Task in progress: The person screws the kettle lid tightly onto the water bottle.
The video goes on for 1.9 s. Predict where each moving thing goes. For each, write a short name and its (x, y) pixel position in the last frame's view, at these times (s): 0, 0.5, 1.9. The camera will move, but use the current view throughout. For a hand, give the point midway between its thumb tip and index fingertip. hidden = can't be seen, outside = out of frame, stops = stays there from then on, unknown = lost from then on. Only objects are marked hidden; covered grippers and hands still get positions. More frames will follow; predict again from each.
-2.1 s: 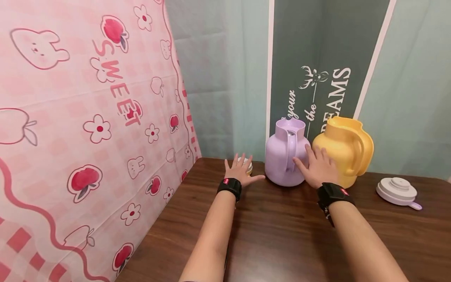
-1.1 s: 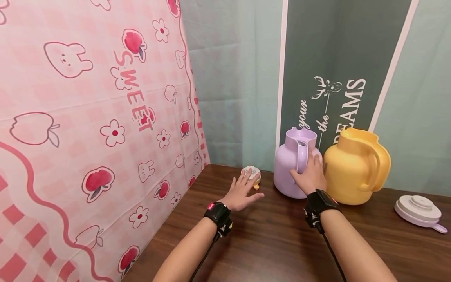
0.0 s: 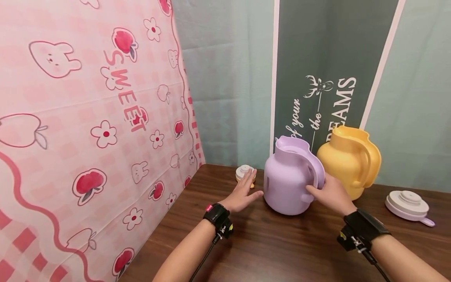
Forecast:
purple kettle: (289, 179) (290, 193) (295, 227)
left hand: (264, 181) (271, 178) (276, 224)
right hand: (314, 182) (322, 192) unknown

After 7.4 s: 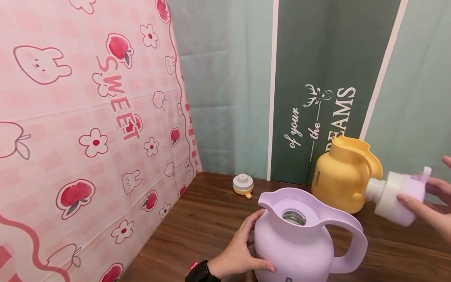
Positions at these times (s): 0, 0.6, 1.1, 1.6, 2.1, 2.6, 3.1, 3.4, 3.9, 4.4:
purple and white kettle lid: (398, 198) (340, 171) (303, 190) (299, 201) stops
right hand: (428, 182) (345, 152) (303, 184) (292, 195) (285, 201) (289, 202) (294, 209) (289, 204) (296, 207) (288, 204)

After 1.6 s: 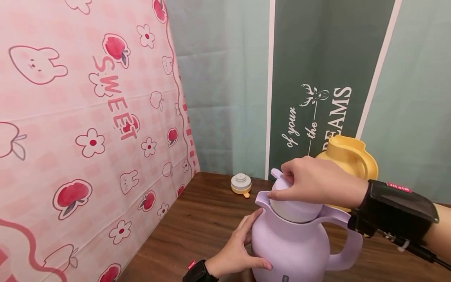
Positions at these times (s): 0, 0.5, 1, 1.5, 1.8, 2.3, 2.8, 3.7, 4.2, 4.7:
right hand: (288, 194) (281, 199) (285, 201) (290, 208) (285, 203) (292, 206) (285, 203) (281, 203) (283, 202) (295, 205)

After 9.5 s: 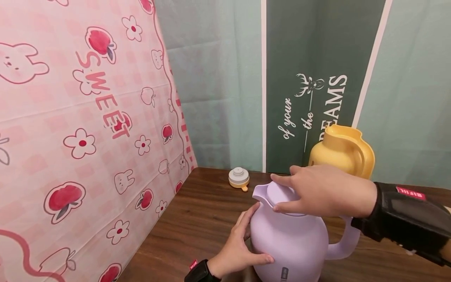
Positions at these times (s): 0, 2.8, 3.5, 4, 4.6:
purple kettle: (290, 235) (289, 221) (286, 197) (282, 179) (277, 167)
purple and white kettle lid: (288, 195) (291, 181) (287, 158) (283, 143) (278, 134)
left hand: (270, 233) (275, 259) (275, 226) (276, 200) (273, 183)
right hand: (278, 196) (296, 271) (298, 227) (296, 200) (290, 184)

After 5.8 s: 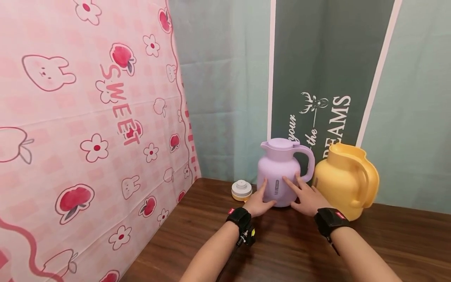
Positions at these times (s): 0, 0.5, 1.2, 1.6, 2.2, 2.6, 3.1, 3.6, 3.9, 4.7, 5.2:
yellow kettle: (342, 183) (342, 183) (340, 184) (339, 184) (343, 192) (338, 204) (320, 226) (304, 240) (301, 242) stops
left hand: (277, 191) (265, 193) (283, 215) (291, 223) (299, 244) (295, 242) (288, 232) (287, 227) (284, 231) (279, 229) (245, 184)
right hand: (294, 191) (346, 172) (379, 180) (377, 181) (379, 189) (377, 216) (367, 235) (352, 235) (345, 233) (345, 238) (347, 238)

